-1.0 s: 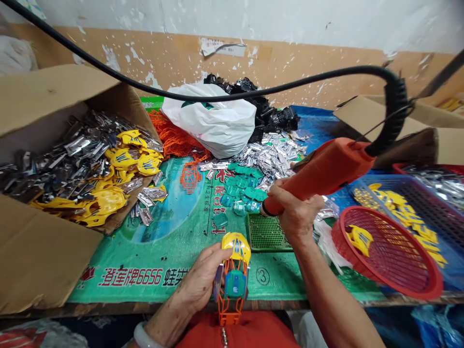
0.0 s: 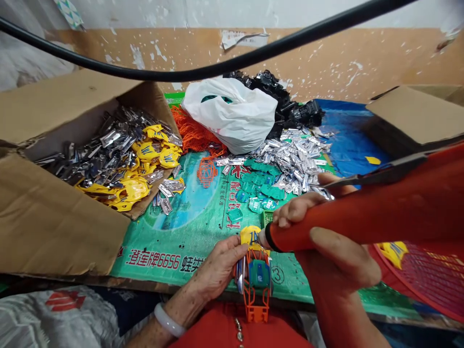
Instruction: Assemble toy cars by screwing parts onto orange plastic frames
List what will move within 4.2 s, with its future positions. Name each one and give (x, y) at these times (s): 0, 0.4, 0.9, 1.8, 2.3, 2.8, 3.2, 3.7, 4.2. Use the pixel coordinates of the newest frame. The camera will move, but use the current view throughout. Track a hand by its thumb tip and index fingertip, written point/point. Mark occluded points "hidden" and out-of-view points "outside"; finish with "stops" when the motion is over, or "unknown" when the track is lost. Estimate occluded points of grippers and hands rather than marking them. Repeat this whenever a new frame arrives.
orange electric screwdriver: hidden hidden hidden hidden (380, 218) (390, 150) (346, 123) stops
toy car with yellow hood: (256, 272) (256, 271) (256, 271) (253, 269) (252, 267) (252, 266) (251, 266) (243, 274) (234, 277)
left hand: (256, 245)/(262, 245) (256, 247)/(259, 243) (256, 245)/(259, 240) (255, 243)/(261, 240) (251, 244)/(257, 247) (246, 235)/(254, 239) (244, 235)/(248, 243) (239, 243)/(237, 251) (226, 243)/(230, 243)
right hand: (315, 230)/(326, 202) (301, 229)/(315, 197) (293, 230)/(310, 184) (272, 233)/(285, 223) (266, 234)/(276, 210) (310, 181)/(314, 177) (282, 218)/(284, 200) (260, 251)/(250, 228) (252, 239)/(246, 224)

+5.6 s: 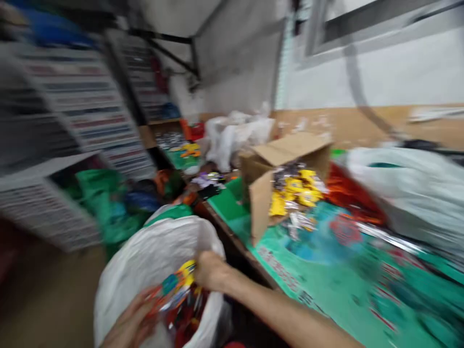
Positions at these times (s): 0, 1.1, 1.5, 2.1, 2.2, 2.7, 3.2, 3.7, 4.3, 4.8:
orange plastic car frame: (345, 230) (345, 230) (345, 230) (343, 219) (345, 220) (331, 262) (333, 297) (326, 297) (339, 292) (341, 291)
teal plastic car roof: hidden hidden hidden hidden hidden hidden (367, 292) (369, 302) (371, 316) (370, 313)
right hand: (187, 272)/(191, 269) (217, 271)/(209, 266) (336, 249)/(335, 244) (395, 270)/(396, 263) (390, 280)/(390, 271) (369, 290)/(370, 286) (361, 296)/(351, 286) (341, 280)/(341, 271) (349, 318)/(361, 282) (360, 318)/(360, 288)

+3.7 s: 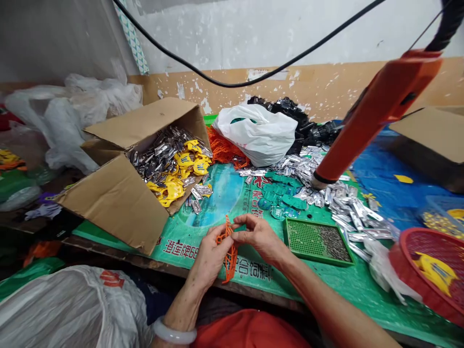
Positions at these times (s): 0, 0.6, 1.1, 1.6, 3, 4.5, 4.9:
orange electric screwdriver: (373, 116) (373, 116) (373, 116) (373, 116) (373, 116) (373, 116) (374, 148)
orange plastic car frame: (228, 250) (230, 244) (232, 241) (235, 240) (276, 275) (267, 264) (260, 255)
teal plastic car roof: (249, 233) (250, 244) (248, 244) (250, 247) (286, 279) (274, 264) (267, 255)
left hand: (236, 234)/(237, 224) (240, 258)/(244, 245) (239, 238)/(247, 236) (242, 239)/(249, 237) unknown
right hand: (230, 232)/(232, 223) (240, 258)/(242, 223) (244, 253)/(240, 230) (244, 255)/(243, 236) (286, 276)/(276, 250) (361, 175)/(393, 141) (312, 177)/(319, 158)

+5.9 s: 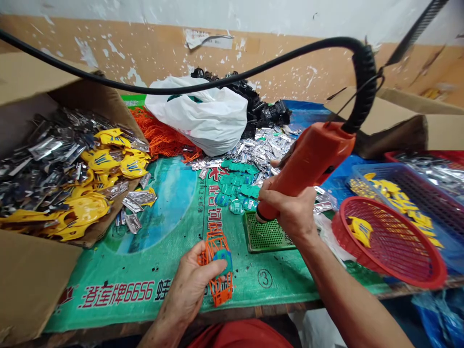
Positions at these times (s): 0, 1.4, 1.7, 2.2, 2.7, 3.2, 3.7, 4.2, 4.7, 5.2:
orange electric screwdriver: (306, 167) (328, 221) (325, 227) (323, 235) (333, 225) (351, 214) (342, 165) (319, 172) (312, 174) (360, 163)
orange plastic car frame: (218, 269) (230, 268) (230, 268) (229, 268) (227, 265) (229, 263) (227, 269) (228, 267) (231, 262) (227, 260)
teal plastic car roof: (223, 262) (234, 262) (234, 262) (233, 261) (232, 262) (233, 260) (230, 267) (231, 263) (233, 257) (229, 254)
left hand: (228, 260)/(223, 245) (237, 261)/(233, 244) (237, 261)/(233, 243) (237, 260)/(232, 245) (237, 263)/(233, 249) (238, 260)/(233, 244) (232, 256)/(226, 252) (234, 251)/(226, 246) (233, 251)/(227, 240) (230, 249)/(224, 236)
right hand: (257, 190)/(268, 174) (265, 239)/(284, 182) (266, 245)/(286, 186) (258, 249)/(281, 193) (251, 249)/(267, 204) (280, 254)/(290, 184) (272, 192)/(283, 181) (263, 196)/(270, 195) (259, 197)/(268, 192) (279, 193)/(292, 182)

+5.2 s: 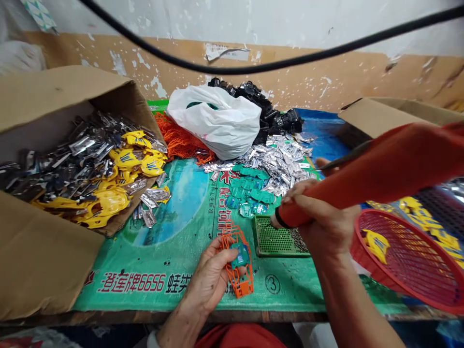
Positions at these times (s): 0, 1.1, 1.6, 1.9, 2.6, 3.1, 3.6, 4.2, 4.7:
orange electric screwdriver: (377, 172) (360, 230) (358, 229) (361, 230) (362, 232) (357, 173) (332, 179) (331, 181) (384, 173)
right hand: (293, 197)/(306, 187) (296, 247)/(315, 192) (289, 247)/(311, 197) (283, 250)/(304, 200) (283, 255)/(301, 202) (286, 197)/(297, 193) (274, 200)/(283, 200) (274, 202)/(285, 194) (302, 207)/(320, 181)

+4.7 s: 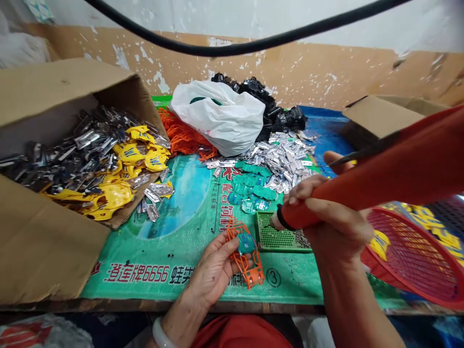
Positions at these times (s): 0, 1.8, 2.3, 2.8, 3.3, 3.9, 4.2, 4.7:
orange electric screwdriver: (388, 169) (362, 221) (362, 218) (357, 154) (354, 110) stops
orange plastic car frame: (245, 252) (242, 257) (243, 261) (238, 257) (213, 240) (197, 238) (213, 244) (232, 253)
teal plastic car roof: (246, 244) (244, 246) (243, 249) (239, 246) (214, 234) (206, 236) hidden hidden
silver plastic trim piece: hidden hidden hidden hidden hidden (219, 195) (223, 254) (240, 270)
left hand: (242, 239)/(241, 232) (245, 242)/(245, 238) (245, 243)/(248, 239) (235, 245)/(233, 231) (208, 231)/(209, 221) (205, 240)/(195, 223) (228, 260)/(227, 236) (238, 272)/(245, 258)
right hand: (305, 200)/(324, 175) (271, 244)/(286, 198) (267, 251)/(280, 203) unknown

